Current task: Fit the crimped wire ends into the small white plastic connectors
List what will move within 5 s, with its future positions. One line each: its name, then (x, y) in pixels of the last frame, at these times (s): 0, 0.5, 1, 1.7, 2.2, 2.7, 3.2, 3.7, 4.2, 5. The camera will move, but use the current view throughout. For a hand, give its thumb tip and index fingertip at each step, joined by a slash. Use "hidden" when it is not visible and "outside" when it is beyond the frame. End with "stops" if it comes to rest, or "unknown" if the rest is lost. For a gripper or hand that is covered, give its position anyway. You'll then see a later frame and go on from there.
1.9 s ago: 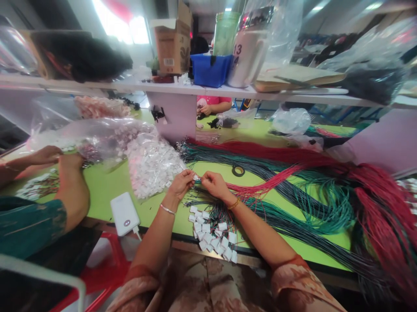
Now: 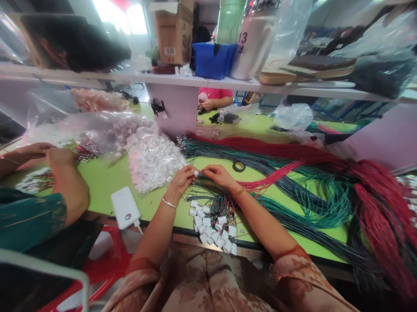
left hand: (197, 170)/(194, 170) (198, 170)/(196, 171) (202, 171)/(199, 172) (199, 177)/(196, 178) (200, 175)/(196, 177) (200, 173)/(197, 173) (201, 171)/(199, 172) (203, 171)/(201, 173) (204, 169)/(201, 173) (216, 188)/(217, 192)
right hand: (204, 173)/(203, 175) (205, 175)/(206, 182) (203, 175)/(208, 181) (208, 172)/(208, 173) (211, 168)/(210, 169) (196, 163)/(196, 164) (207, 174)/(210, 178) stops

